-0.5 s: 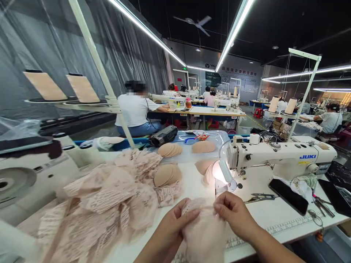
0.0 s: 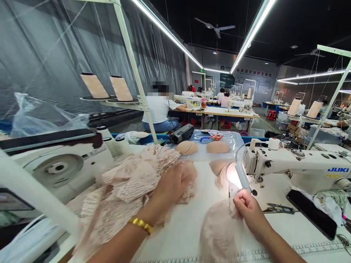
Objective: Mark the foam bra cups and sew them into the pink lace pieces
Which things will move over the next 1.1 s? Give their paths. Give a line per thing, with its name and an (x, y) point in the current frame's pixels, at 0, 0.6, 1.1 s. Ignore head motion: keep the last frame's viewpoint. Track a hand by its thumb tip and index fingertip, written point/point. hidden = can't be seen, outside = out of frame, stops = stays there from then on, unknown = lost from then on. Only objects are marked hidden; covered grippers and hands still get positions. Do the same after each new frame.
pink lace piece: (220, 232) (219, 232) (220, 247)
beige foam bra cup: (185, 174) (210, 194) (216, 224)
left hand: (193, 177)/(191, 172) (206, 180)/(202, 185) (228, 222)/(235, 209)
right hand: (234, 195)/(237, 206) (242, 189)/(235, 200) (235, 215)/(231, 219)

